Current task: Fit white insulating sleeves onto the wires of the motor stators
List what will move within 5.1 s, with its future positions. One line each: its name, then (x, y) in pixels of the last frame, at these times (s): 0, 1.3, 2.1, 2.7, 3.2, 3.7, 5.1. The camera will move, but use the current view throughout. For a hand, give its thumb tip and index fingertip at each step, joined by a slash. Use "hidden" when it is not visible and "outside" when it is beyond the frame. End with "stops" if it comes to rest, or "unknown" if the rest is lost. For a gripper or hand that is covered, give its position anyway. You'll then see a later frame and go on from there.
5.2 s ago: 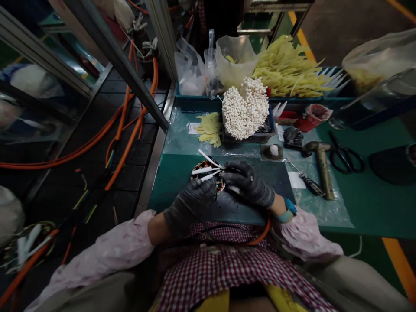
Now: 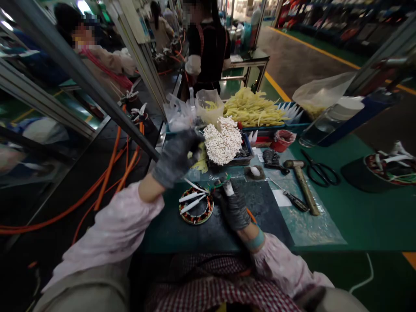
motor stator with white sleeves and orange cable: (196, 205) (196, 205) (197, 215) (195, 216) (205, 217) (207, 218) (201, 202)
left hand: (197, 148)/(203, 139) (199, 205)/(197, 190) (192, 216)/(184, 203) (185, 231)/(177, 203) (199, 230)/(192, 204) (207, 236)/(195, 204) (200, 207)/(196, 187)
right hand: (217, 187)/(214, 186) (198, 204)/(194, 198) (192, 233)/(189, 233) (197, 236)/(185, 231) (208, 231)/(206, 207) (208, 231)/(208, 210) (208, 202)/(203, 208)

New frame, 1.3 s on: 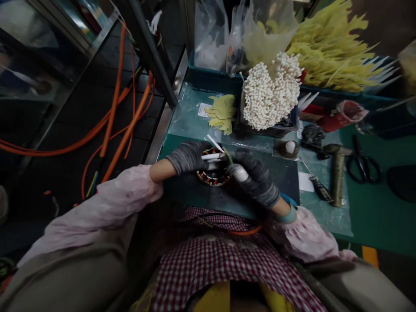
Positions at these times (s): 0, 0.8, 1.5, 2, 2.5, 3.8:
motor stator with white sleeves and orange cable: (214, 166) (211, 176) (209, 176) (222, 180) (224, 182) (220, 165)
left hand: (215, 166)/(214, 151) (208, 175)/(200, 161) (197, 187)/(193, 159) (212, 189)/(214, 165) (222, 197)/(218, 165) (216, 169)/(219, 147)
right hand: (226, 167)/(217, 159) (204, 190)/(200, 189) (210, 194)/(198, 188) (221, 193)/(223, 170) (221, 192)/(224, 174) (228, 166)/(220, 171)

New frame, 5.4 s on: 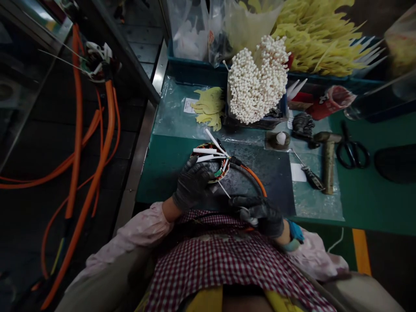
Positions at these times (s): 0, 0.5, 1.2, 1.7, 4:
right hand: (233, 211)/(227, 199) (211, 164)/(209, 164) (218, 178)/(214, 177) (207, 173)/(201, 175) unknown

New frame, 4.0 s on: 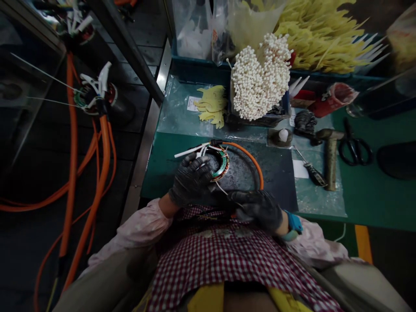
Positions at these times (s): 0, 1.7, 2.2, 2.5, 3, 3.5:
motor stator with white sleeves and orange cable: (212, 163) (209, 164) (211, 162) (212, 159) (218, 179) (227, 176)
small white glue bottle: (283, 135) (283, 135) (284, 133) (266, 156) (228, 202) (245, 194)
left hand: (215, 183)/(216, 175) (211, 180)/(215, 178) (208, 153)/(209, 140) (211, 150)/(214, 140) (209, 187)/(216, 170) (224, 174)/(235, 159)

